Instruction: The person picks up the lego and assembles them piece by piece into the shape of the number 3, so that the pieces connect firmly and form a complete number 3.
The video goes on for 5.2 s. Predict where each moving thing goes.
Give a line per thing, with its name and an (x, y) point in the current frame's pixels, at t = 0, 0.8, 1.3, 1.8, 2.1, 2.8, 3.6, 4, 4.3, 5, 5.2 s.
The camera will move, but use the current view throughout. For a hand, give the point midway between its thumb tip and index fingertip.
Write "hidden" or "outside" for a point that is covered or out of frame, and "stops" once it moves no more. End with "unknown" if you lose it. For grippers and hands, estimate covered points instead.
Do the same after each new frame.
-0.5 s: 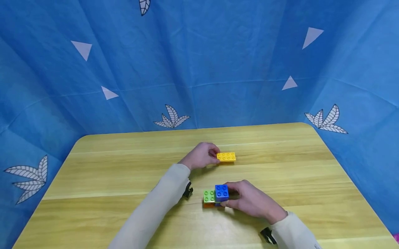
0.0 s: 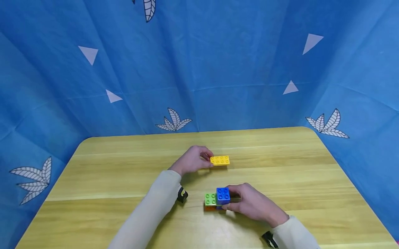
yellow flat lego plate: (220, 160) (210, 165) (207, 168) (204, 172) (203, 175) (201, 177) (207, 181) (214, 185) (216, 188) (218, 191) (218, 192)
left hand: (215, 161) (206, 166) (202, 169) (199, 172) (198, 176) (196, 179) (202, 182) (208, 185) (210, 190) (212, 193) (212, 193)

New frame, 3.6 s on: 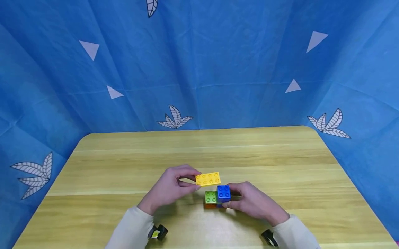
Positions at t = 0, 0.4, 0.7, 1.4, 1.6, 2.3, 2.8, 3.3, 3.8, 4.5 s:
yellow flat lego plate: (208, 179) (215, 183) (217, 186) (218, 190) (219, 190) (218, 189) (218, 189) (218, 190) (218, 190) (222, 173)
left hand: (203, 180) (209, 183) (211, 188) (213, 191) (213, 191) (212, 192) (213, 192) (212, 190) (210, 193) (213, 189)
right hand: (222, 198) (221, 197) (221, 197) (221, 198) (221, 198) (223, 188) (223, 189) (223, 189) (222, 190) (227, 174)

